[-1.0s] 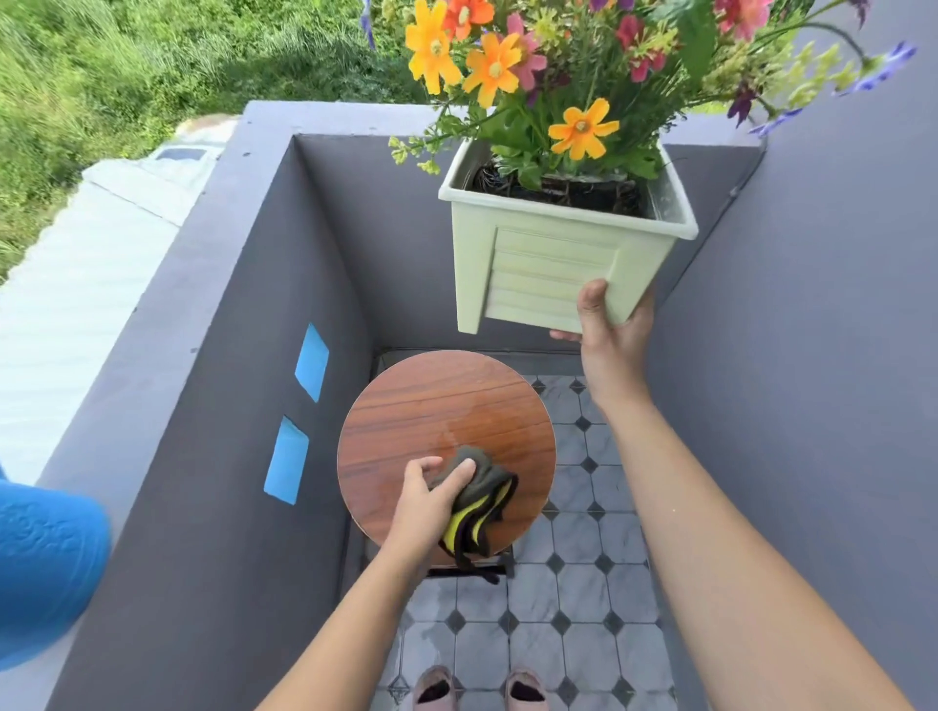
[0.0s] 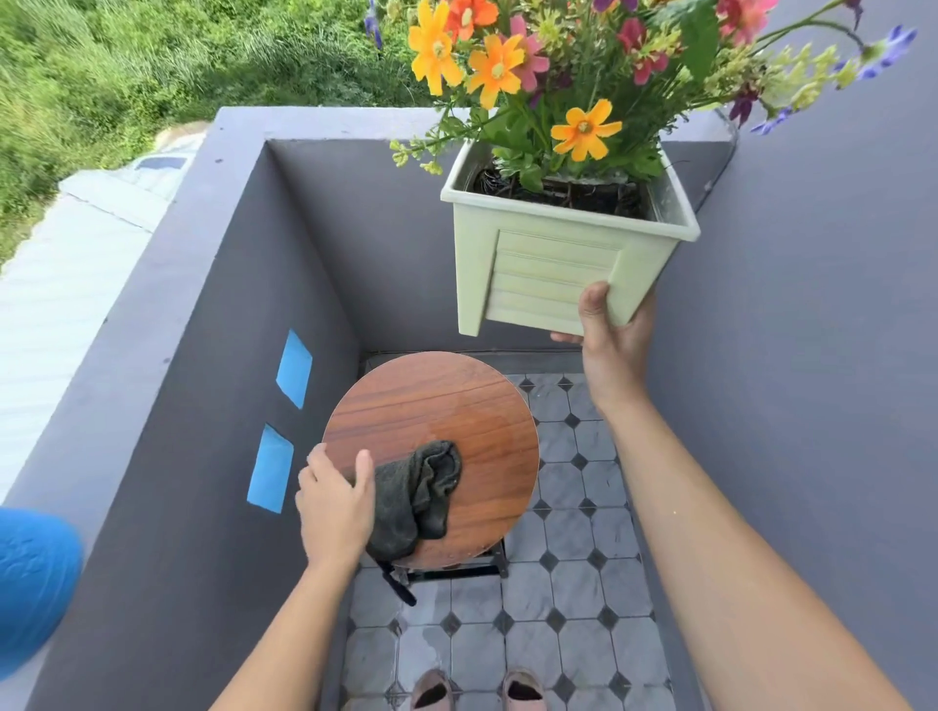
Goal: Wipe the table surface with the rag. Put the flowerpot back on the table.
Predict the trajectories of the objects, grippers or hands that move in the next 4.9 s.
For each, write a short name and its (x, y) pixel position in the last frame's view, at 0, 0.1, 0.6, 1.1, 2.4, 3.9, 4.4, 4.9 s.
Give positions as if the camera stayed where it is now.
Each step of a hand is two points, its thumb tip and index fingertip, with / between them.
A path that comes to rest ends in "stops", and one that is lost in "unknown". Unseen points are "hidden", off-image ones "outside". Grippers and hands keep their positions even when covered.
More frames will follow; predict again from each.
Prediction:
dark gray rag: (410, 498) (412, 497) (420, 453) (474, 502) (493, 447) (356, 487) (348, 483) (354, 491)
cream flowerpot with colorful flowers: (566, 235) (566, 237) (581, 224) (607, 222) (602, 240) (460, 407) (442, 442) (441, 453)
left hand: (360, 461)/(318, 457) (383, 478)/(329, 490) (415, 417)/(391, 427) (436, 473)/(413, 467) (522, 431)/(505, 395) (339, 446)/(345, 468) (338, 435)/(339, 443) (339, 438)/(345, 454)
right hand: (593, 267)/(603, 253) (595, 268)/(606, 255) (609, 257)/(617, 244) (633, 260)/(645, 249) (631, 268)/(632, 259) (489, 442)/(498, 411) (470, 463)/(496, 433) (471, 474)/(503, 470)

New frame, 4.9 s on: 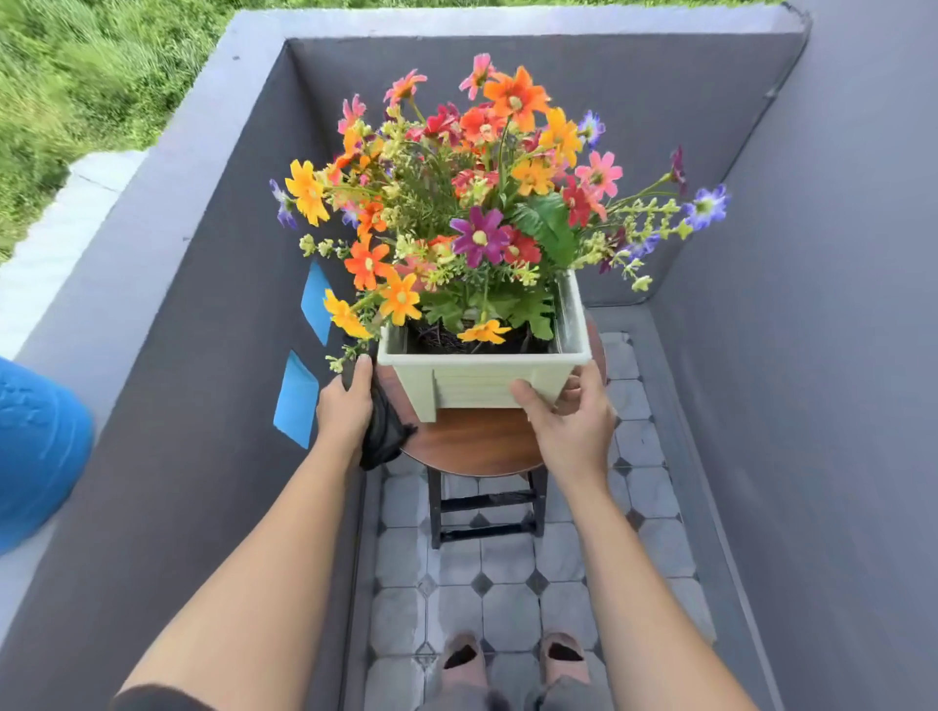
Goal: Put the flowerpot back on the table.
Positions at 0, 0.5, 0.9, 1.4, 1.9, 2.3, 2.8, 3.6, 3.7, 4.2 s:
dark gray rag: (378, 422) (374, 420) (334, 460) (209, 527) outside outside outside outside outside hidden
cream flowerpot with colorful flowers: (484, 344) (489, 350) (483, 376) stops
blue watering can: (32, 447) (32, 447) (32, 447) (32, 447) (32, 447) (32, 447) outside outside outside outside
left hand: (362, 362)/(367, 385) (365, 355)/(366, 378) (321, 410)/(326, 444) (188, 482)/(214, 422) outside outside outside outside unknown
right hand: (514, 380)/(550, 375) (516, 385)/(551, 373) (477, 476)/(504, 464) (172, 461)/(200, 451) outside outside outside outside unknown

